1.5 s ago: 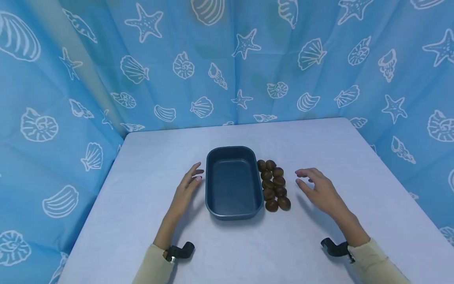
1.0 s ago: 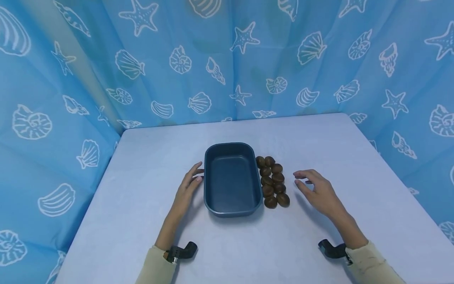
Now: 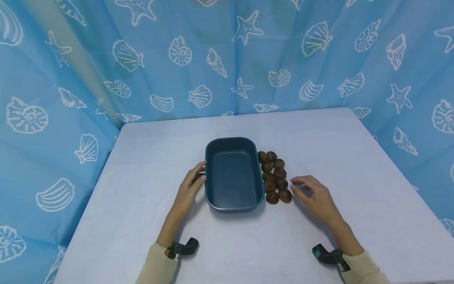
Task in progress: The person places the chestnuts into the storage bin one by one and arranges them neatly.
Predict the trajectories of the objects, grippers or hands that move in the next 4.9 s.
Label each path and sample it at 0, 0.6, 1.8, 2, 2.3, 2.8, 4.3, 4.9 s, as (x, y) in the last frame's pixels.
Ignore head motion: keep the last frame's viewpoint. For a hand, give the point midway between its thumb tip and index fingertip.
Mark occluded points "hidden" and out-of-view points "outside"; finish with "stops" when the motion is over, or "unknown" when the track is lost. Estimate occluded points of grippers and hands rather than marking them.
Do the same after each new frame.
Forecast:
brown chestnut: (285, 196) (285, 195) (291, 189) (290, 188) (286, 186) (283, 179) (266, 166) (258, 163)
right hand: (292, 183) (289, 191) (294, 191) (292, 190) (289, 186) (286, 179) (269, 167) (261, 164)

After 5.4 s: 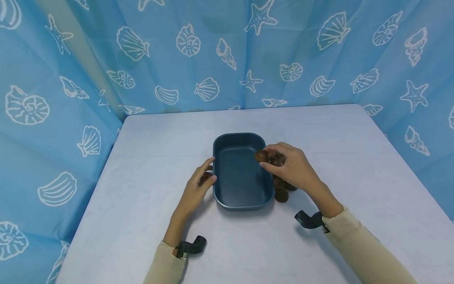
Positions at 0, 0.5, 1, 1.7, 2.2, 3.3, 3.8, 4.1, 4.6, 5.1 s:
brown chestnut: (262, 156) (253, 152) (244, 149) (236, 142) (228, 144) (227, 151) stops
right hand: (264, 158) (256, 154) (247, 150) (239, 144) (231, 145) (229, 148) (237, 141) (250, 146) (279, 163) (293, 177)

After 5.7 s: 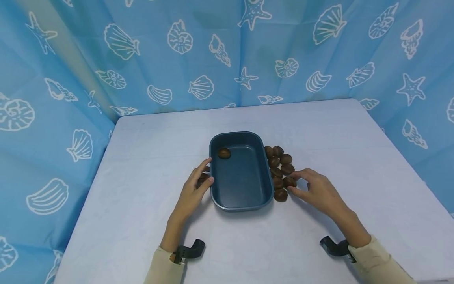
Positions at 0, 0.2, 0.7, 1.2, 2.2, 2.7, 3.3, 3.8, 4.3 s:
brown chestnut: (289, 182) (290, 182) (291, 174) (277, 160) (252, 150) (250, 143) (246, 138) (237, 142) (235, 150)
right hand: (292, 181) (291, 182) (292, 175) (277, 161) (254, 150) (251, 143) (247, 139) (238, 143) (237, 150)

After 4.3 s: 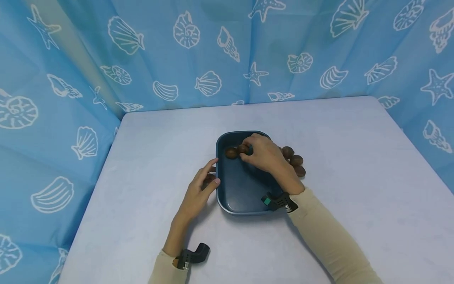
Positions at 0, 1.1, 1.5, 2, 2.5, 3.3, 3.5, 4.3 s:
right hand: (245, 150) (244, 144) (259, 137) (276, 144) (313, 160) (304, 170) (302, 170) (301, 167)

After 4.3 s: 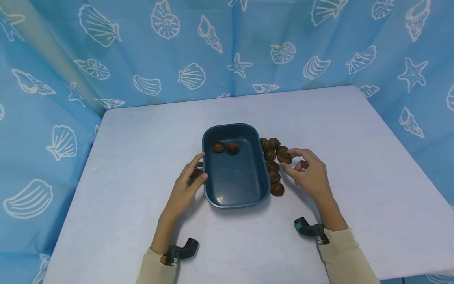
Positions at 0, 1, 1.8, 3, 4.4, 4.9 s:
brown chestnut: (284, 157) (267, 154) (249, 147) (217, 145) (220, 158) (220, 158)
right hand: (286, 158) (269, 155) (249, 148) (220, 147) (219, 141) (261, 150)

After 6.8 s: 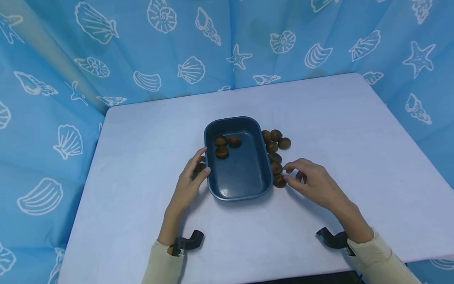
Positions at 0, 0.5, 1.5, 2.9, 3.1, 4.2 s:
brown chestnut: (279, 181) (279, 181) (281, 181) (287, 174) (286, 175) (264, 152)
right hand: (286, 174) (283, 173) (281, 181) (288, 176) (287, 176) (266, 154)

